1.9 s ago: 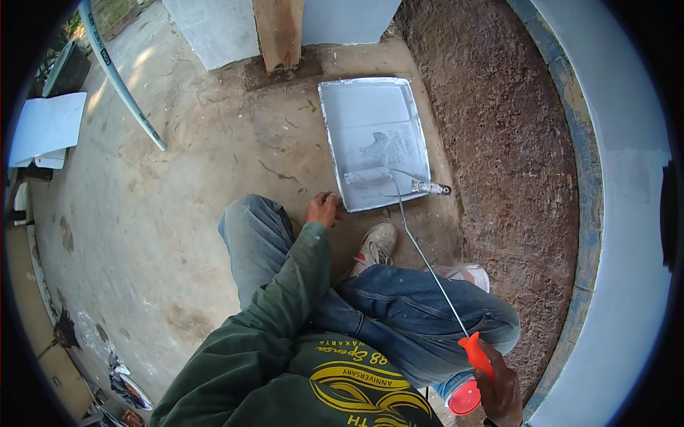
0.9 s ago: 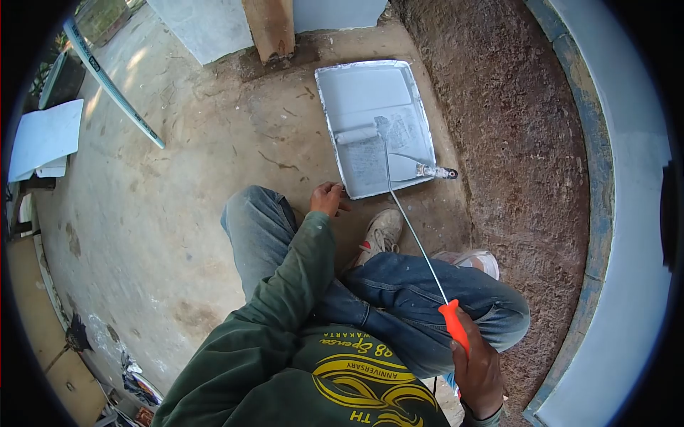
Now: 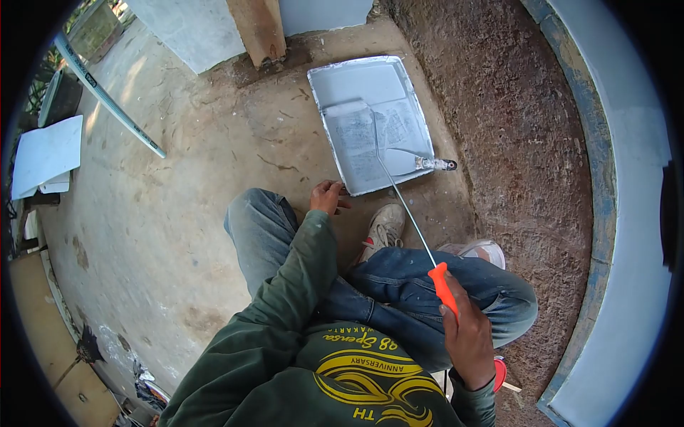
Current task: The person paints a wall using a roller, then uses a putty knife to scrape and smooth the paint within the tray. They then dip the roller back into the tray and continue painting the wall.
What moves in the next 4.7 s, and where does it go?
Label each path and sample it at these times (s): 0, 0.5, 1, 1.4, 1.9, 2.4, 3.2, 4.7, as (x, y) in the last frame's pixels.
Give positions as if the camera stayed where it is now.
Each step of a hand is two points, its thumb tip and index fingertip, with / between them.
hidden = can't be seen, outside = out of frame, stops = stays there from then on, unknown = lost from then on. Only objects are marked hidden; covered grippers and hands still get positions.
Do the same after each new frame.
long paint roller with orange handle: (402, 200) (436, 222) (437, 213) (428, 186) (435, 194) (440, 199) (430, 213) (435, 220)
right hand: (447, 313)/(453, 280) (480, 324)/(484, 299) (484, 313)/(490, 283) (477, 290)/(481, 262) (483, 291)/(487, 264) (489, 301)/(493, 272) (481, 313)/(484, 285) (487, 322)/(491, 294)

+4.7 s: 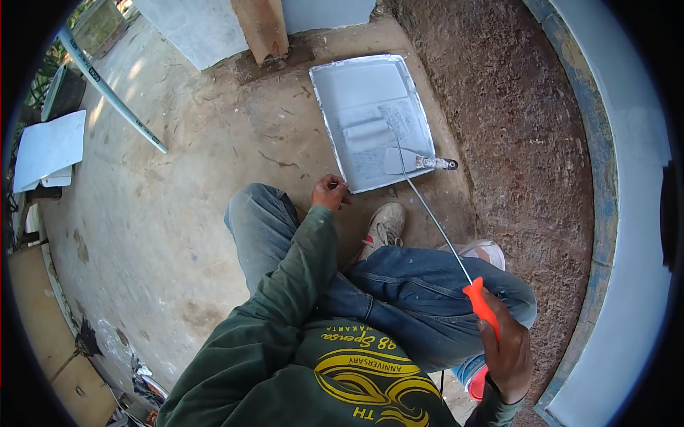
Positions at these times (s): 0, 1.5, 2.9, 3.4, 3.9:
long paint roller with orange handle: (434, 218) (540, 100) (436, 67) (427, 73) (478, 45)
left hand: (345, 183)/(343, 183) (337, 187)/(337, 182) (333, 192)/(331, 189) stops
right hand: (486, 323)/(490, 293) (573, 257)/(583, 221) (475, 151)/(480, 127) (461, 141)/(465, 121) (519, 138)/(523, 115)

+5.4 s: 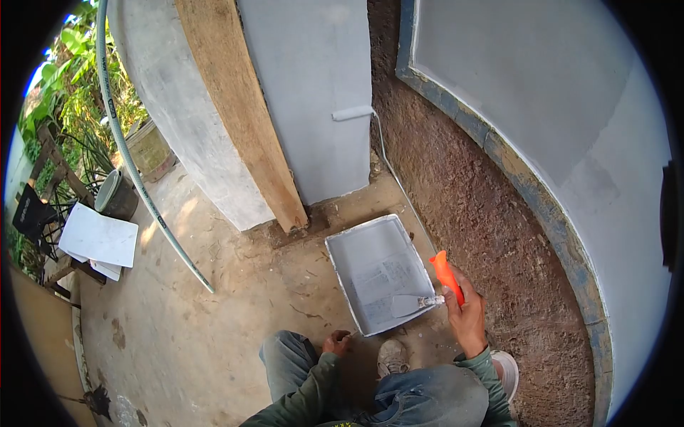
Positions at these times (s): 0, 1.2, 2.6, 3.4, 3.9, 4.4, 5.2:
long paint roller with orange handle: (413, 209) (419, 146) outside hidden hidden hidden outside
left hand: (348, 335)/(348, 333) (348, 335)/(347, 333) (351, 333)/(350, 331) (351, 322)/(351, 323) (344, 324)/(345, 331) (341, 322)/(346, 329) (345, 328)/(345, 325)
right hand: (448, 287)/(453, 266) (453, 245)/(460, 218) (477, 63)/(479, 44) unknown

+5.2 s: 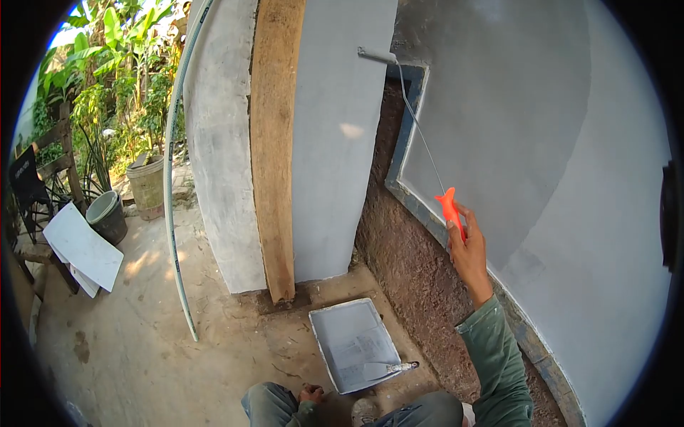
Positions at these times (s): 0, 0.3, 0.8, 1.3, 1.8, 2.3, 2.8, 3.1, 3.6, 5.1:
long paint roller with orange handle: (426, 147) (420, 214) (403, 354) (403, 400) (385, 388) (395, 400) (396, 378) (410, 387) (401, 368) (411, 376)
left hand: (319, 389)/(319, 387) (322, 389)/(322, 388) (327, 382)/(328, 384) (331, 384)/(333, 386) stops
right hand: (451, 222)/(456, 205) (452, 287)/(455, 270) (466, 389)/(463, 376) outside/(465, 420) (436, 420)/(431, 406) outside/(446, 416) (446, 408)/(441, 396) (466, 414)/(460, 402) (447, 392)/(444, 383) (463, 403)/(460, 393)

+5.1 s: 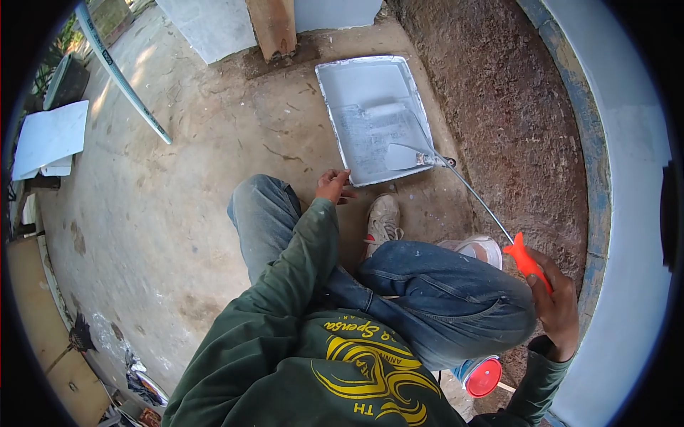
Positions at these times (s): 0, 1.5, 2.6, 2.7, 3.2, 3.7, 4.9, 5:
long paint roller with orange handle: (472, 192) (479, 204) (410, 86) (406, 84) (412, 66) (451, 6) (391, 71) (393, 67)
left hand: (347, 169)/(346, 174) (348, 170)/(346, 175) (277, 173)/(269, 165) (279, 172)/(271, 163) stops
right hand: (534, 276)/(530, 253) (542, 287)/(542, 260) (443, 170)/(450, 144) (439, 166)/(444, 141) (445, 158)/(450, 133) (480, 146)/(494, 117) (413, 159)/(420, 146) (415, 156)/(423, 144)

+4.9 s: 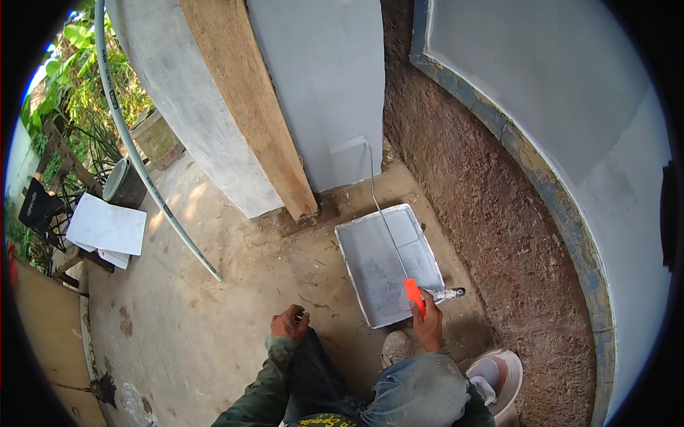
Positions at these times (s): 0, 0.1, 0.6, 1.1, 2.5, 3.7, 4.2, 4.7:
long paint roller with orange handle: (388, 230) (388, 227) (385, 197) (388, 234) (389, 237) (386, 171) (390, 233) (385, 196)
right hand: (413, 302)/(420, 289) (414, 300)/(422, 287) (410, 286)/(419, 270) (411, 304)/(418, 292) (414, 304)/(421, 293) (415, 271)/(425, 254) (414, 303)/(421, 290) (414, 286)/(421, 272)

